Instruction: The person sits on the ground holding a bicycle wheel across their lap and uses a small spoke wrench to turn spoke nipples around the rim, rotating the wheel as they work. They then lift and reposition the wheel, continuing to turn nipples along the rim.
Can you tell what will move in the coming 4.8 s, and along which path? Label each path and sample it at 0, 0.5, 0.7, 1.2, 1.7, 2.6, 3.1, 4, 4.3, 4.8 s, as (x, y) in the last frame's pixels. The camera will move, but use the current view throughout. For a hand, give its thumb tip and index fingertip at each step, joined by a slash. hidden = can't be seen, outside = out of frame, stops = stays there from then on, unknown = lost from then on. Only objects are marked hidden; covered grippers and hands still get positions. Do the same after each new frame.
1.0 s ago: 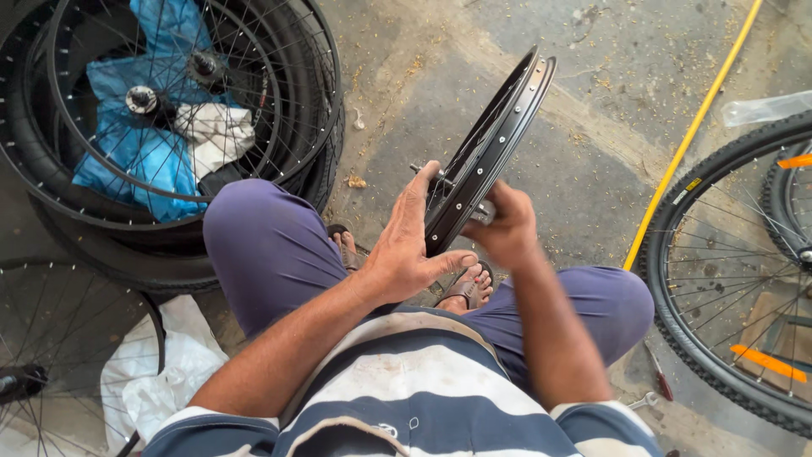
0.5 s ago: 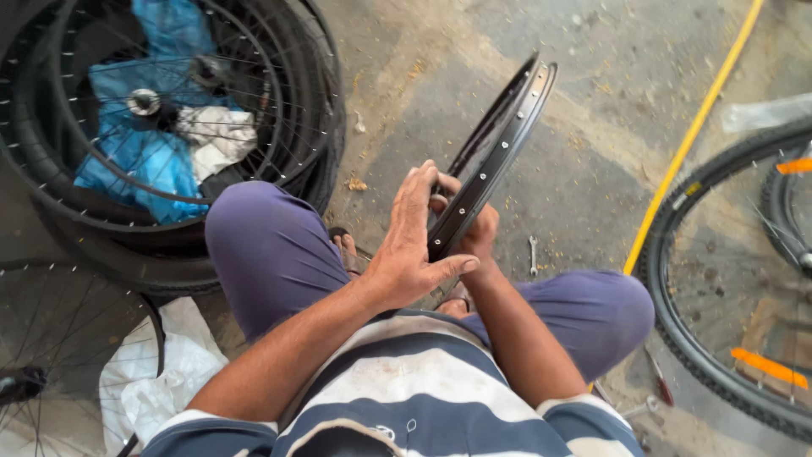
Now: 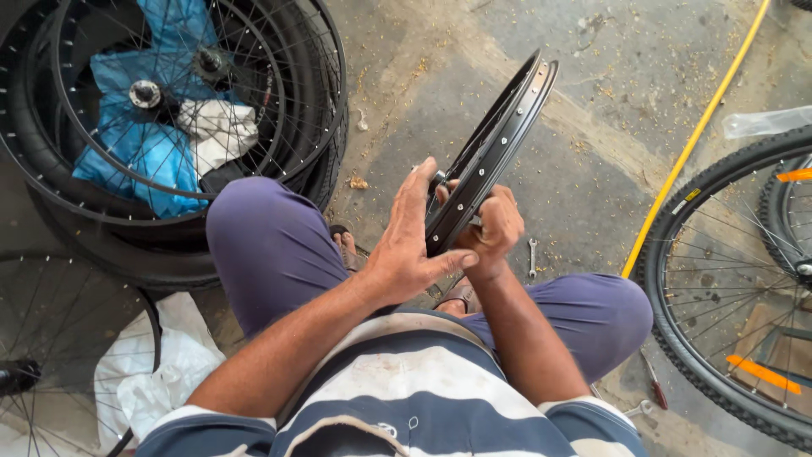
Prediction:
black spoked bicycle wheel without tire: (471, 180) (474, 185) (471, 182) (467, 181) (467, 178) (454, 180) (455, 182) (461, 184) (462, 186) (469, 188)
left hand: (471, 261)/(424, 166) (474, 264)/(427, 168) (472, 262)/(425, 165) (469, 262)/(423, 167) (471, 260)/(423, 164) (458, 241)/(433, 153) (465, 246)/(428, 157) (477, 251)/(430, 155) (478, 253)/(433, 156) (483, 259)/(437, 159)
right hand: (443, 203)/(469, 215) (450, 237)/(446, 197) (456, 209)/(468, 188) (462, 232)/(439, 201) (455, 202)/(459, 190) (463, 180)/(449, 174) (441, 216)/(439, 179) (453, 200)/(461, 165) (467, 222)/(467, 190) (474, 223)/(457, 192)

